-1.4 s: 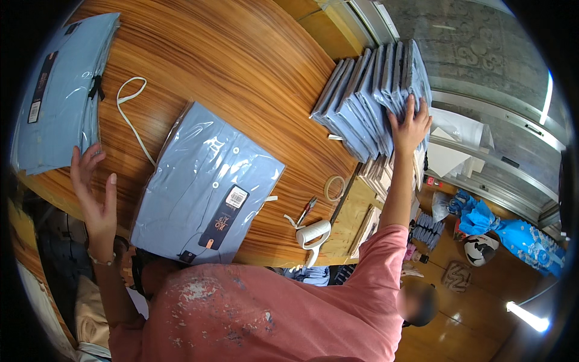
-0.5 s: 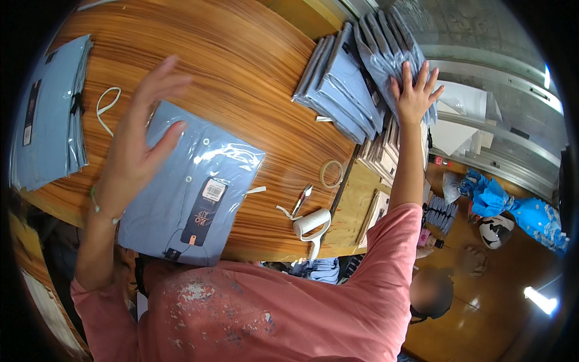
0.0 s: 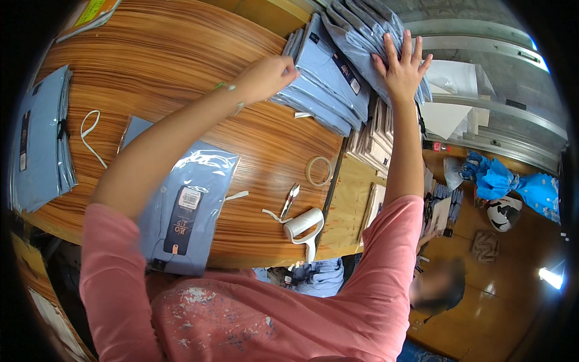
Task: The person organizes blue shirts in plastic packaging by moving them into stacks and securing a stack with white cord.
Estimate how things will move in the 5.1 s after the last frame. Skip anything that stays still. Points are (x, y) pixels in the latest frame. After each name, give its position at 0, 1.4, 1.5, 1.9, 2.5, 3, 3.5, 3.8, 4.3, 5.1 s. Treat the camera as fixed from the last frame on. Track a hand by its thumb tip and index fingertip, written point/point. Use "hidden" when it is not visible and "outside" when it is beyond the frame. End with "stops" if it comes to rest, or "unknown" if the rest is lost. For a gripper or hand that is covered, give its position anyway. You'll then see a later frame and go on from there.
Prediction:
single packaged blue shirt: (333, 71) (206, 46) stops
thick pile of packaged blue shirts: (366, 45) (362, 47) (363, 46) (363, 47) (348, 50) (349, 50) (350, 52) (352, 53) (343, 49) (337, 49)
small batch of packaged blue shirts: (389, 32) (386, 31) (386, 29) (386, 31) (382, 37) (378, 35) (381, 30) (380, 30) (379, 43) (377, 39)
left hand: (299, 77)/(288, 73) (303, 75)/(286, 59) (306, 75)/(281, 60) (320, 74)/(304, 47) (360, 83)/(361, 74) (365, 84)/(362, 78) (365, 82)/(365, 82) (367, 81)/(365, 83) (365, 83)/(364, 84) (361, 79)/(359, 82)
right hand: (372, 55)/(382, 35) (373, 50)/(384, 31) (375, 53)/(386, 34) (371, 57)/(381, 39) (382, 73)/(397, 55) (390, 70)/(394, 56) (403, 61)/(403, 52) (397, 61)/(399, 51) (380, 88)/(377, 87) (417, 73)/(388, 56)

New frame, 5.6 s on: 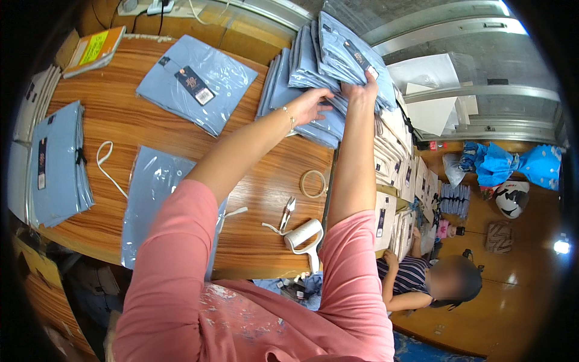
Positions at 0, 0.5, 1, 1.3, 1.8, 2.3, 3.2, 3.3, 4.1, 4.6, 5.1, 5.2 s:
stack of packaged blue shirts: (154, 186) (154, 186) (154, 186) (154, 186) (154, 186) (154, 186) (154, 186) (154, 186) (173, 264) (170, 228) stops
single packaged blue shirt: (196, 84) (196, 84) (196, 84) (196, 84) (196, 84) (196, 84) (178, 84) (166, 99) (179, 207) (172, 219) stops
thick pile of packaged blue shirts: (309, 65) (313, 55) (343, 75) (350, 71) (352, 73) (335, 66) (335, 66) (335, 66) (335, 66) (335, 66) (335, 66) hidden
small batch of packaged blue shirts: (355, 56) (360, 141) (303, 154) (314, 117) (340, 108) (316, 96) (316, 96) (316, 96) hidden hidden hidden hidden
left hand: (331, 92)/(332, 96) (332, 75)/(343, 90) (339, 59)/(333, 66) (345, 49)/(341, 58) (342, 62)/(339, 81) (295, 101)/(289, 82) (124, 116)/(131, 106) (120, 91)/(138, 86) (143, 183)/(140, 158) (131, 185)/(124, 155) (184, 169)/(186, 145) (183, 170)/(185, 147)
right hand: (367, 69)/(356, 58) (377, 186)/(370, 171) (309, 183)/(303, 173) (308, 130)/(309, 122) (339, 82)/(334, 79) (321, 130)/(318, 120) (198, 101)/(202, 96) (180, 114)/(190, 101) (219, 203)/(236, 184) (221, 209)/(245, 187) (190, 171)/(203, 154) (188, 171)/(200, 155)

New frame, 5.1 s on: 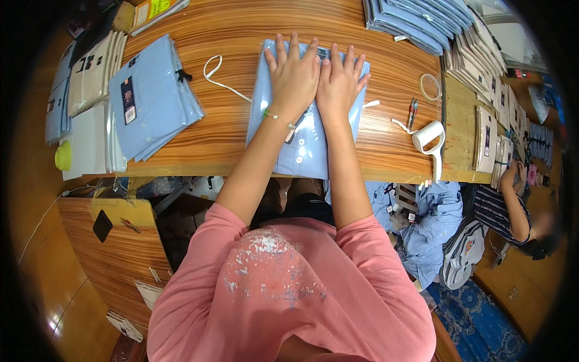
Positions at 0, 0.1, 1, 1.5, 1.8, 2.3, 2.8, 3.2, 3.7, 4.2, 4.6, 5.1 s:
left hand: (317, 57)/(315, 38) (315, 60)/(313, 41) (317, 63)/(312, 43) (318, 63)/(312, 44) (316, 65)/(314, 47) (310, 52)/(306, 32) (310, 72)/(307, 52) (308, 65)/(305, 45) (277, 76)/(254, 56) (250, 154)/(247, 126) (252, 151)/(251, 146) (252, 156)/(250, 148)
right hand: (322, 61)/(332, 47) (320, 62)/(328, 49) (321, 67)/(330, 53) (321, 66)/(329, 53) (320, 67)/(326, 53) (330, 58)/(342, 38) unknown

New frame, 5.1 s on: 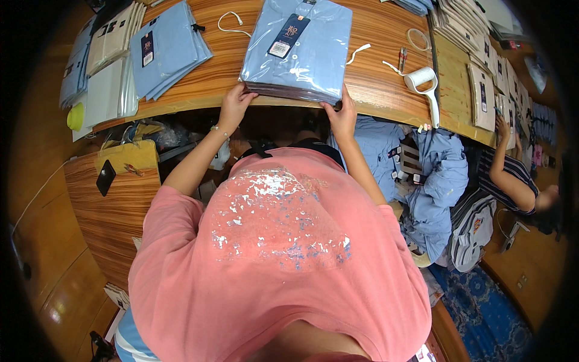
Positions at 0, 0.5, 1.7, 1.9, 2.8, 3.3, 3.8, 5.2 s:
white cord: (231, 25) (231, 25) (231, 25) (231, 25) (237, 38) (268, 37) (263, 36) (305, 49)
left hand: (254, 93)/(252, 87) (258, 91)/(244, 66) (254, 95)/(244, 72) (229, 73)/(224, 52) (206, 37)/(195, 48) (311, 53)/(307, 51) (304, 58)/(302, 51) (315, 43)/(306, 50)
right hand: (323, 104)/(342, 83) (326, 103)/(348, 83) (330, 103)/(343, 90) (365, 87)/(368, 77) (382, 69)/(384, 73) (316, 43)/(320, 48) (285, 46)/(289, 49) (323, 56)/(323, 52)

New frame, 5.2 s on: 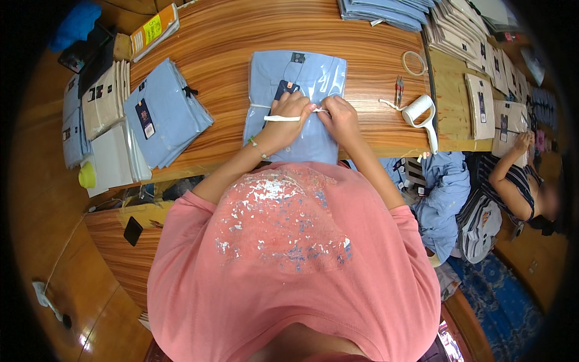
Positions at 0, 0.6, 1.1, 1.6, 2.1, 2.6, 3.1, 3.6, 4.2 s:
white cord: (303, 113) (292, 114) (309, 99) (317, 108) (336, 104) (337, 108) (334, 103) (330, 106) (335, 110)
left hand: (312, 106)/(305, 111) (310, 108)/(302, 111) (327, 89)/(325, 106) (320, 83)/(319, 94) (332, 115)/(332, 110) (334, 109)/(335, 105) (335, 106)/(327, 107) (332, 107)/(327, 106) (334, 108)/(342, 106)
right hand: (321, 112)/(321, 109) (318, 108)/(321, 117) (337, 108)/(344, 113) (332, 109)/(339, 115) (333, 110)/(334, 111) (345, 108)/(343, 115) (338, 106)/(337, 104) (332, 121)/(332, 120) (329, 111)/(325, 100)

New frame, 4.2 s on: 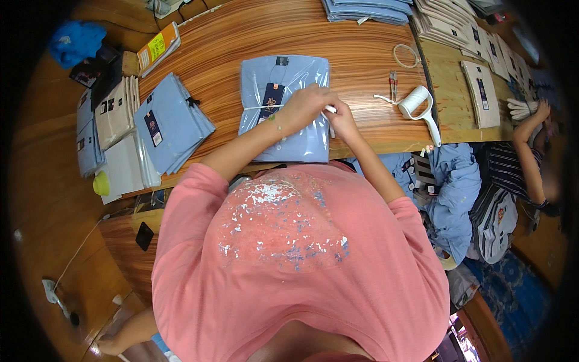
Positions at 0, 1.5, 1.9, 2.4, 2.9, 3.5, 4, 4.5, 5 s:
stack of packaged blue shirts: (284, 109) (284, 109) (284, 109) (290, 82) (293, 81) (276, 152) (252, 209) (259, 180) (275, 130)
white cord: (327, 109) (312, 104) (312, 104) (302, 115) (308, 114) (281, 144) (255, 212) (257, 173) (272, 118)
left hand: (324, 106)/(332, 103) (312, 124)/(309, 101) (292, 108)/(282, 85) (251, 108)/(242, 91) (264, 111)/(251, 97) (254, 158)/(248, 159) (233, 219)/(242, 208) (240, 180)/(249, 177) (262, 127)/(269, 127)
right hand: (323, 111)/(318, 101) (323, 108)/(323, 103) (337, 99)/(337, 94) (326, 99)/(332, 83) (328, 101)/(330, 86) (292, 124)/(289, 129) (245, 209)/(244, 188) (257, 167)/(259, 167) (280, 111)/(281, 112)

